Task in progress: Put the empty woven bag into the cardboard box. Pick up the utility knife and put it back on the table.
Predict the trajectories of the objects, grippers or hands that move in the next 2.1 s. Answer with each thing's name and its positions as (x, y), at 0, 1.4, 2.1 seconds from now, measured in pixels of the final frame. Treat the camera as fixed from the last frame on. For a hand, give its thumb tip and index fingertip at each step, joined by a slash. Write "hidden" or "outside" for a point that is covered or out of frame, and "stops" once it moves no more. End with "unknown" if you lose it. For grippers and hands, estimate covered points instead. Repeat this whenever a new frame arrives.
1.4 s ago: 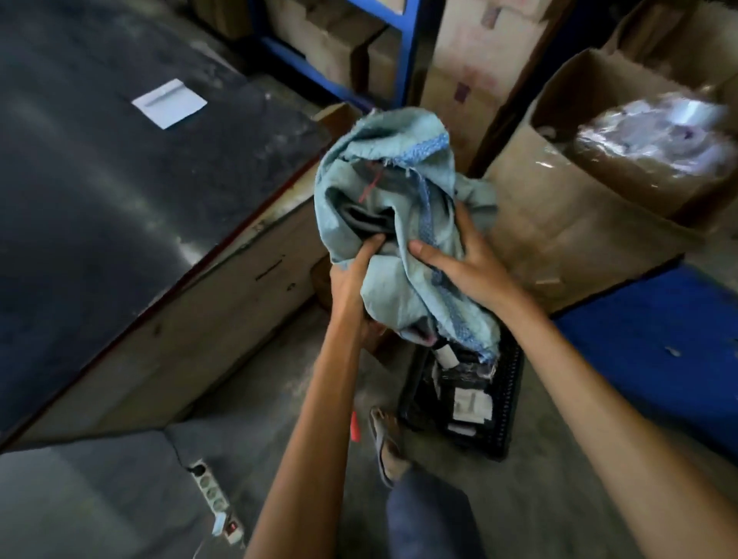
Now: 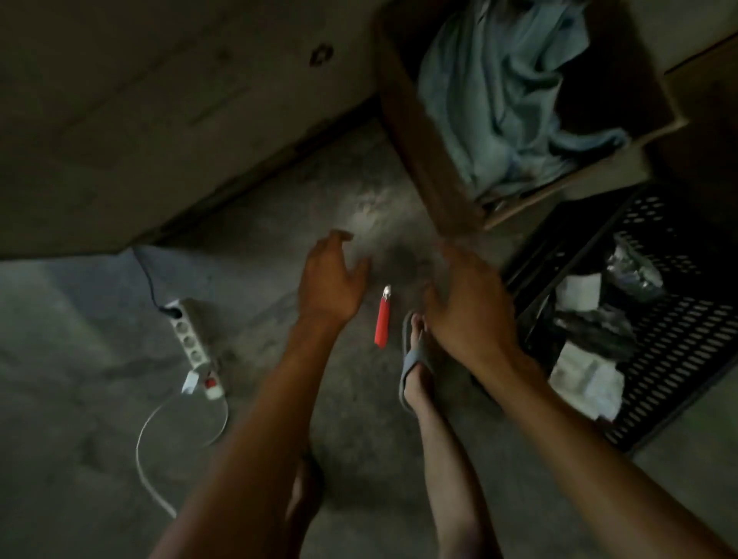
red utility knife: (383, 317) (192, 405) hidden
left hand: (364, 259)/(350, 238) (38, 490)/(10, 421) unknown
right hand: (428, 281)/(433, 242) (143, 431)/(159, 401) unknown

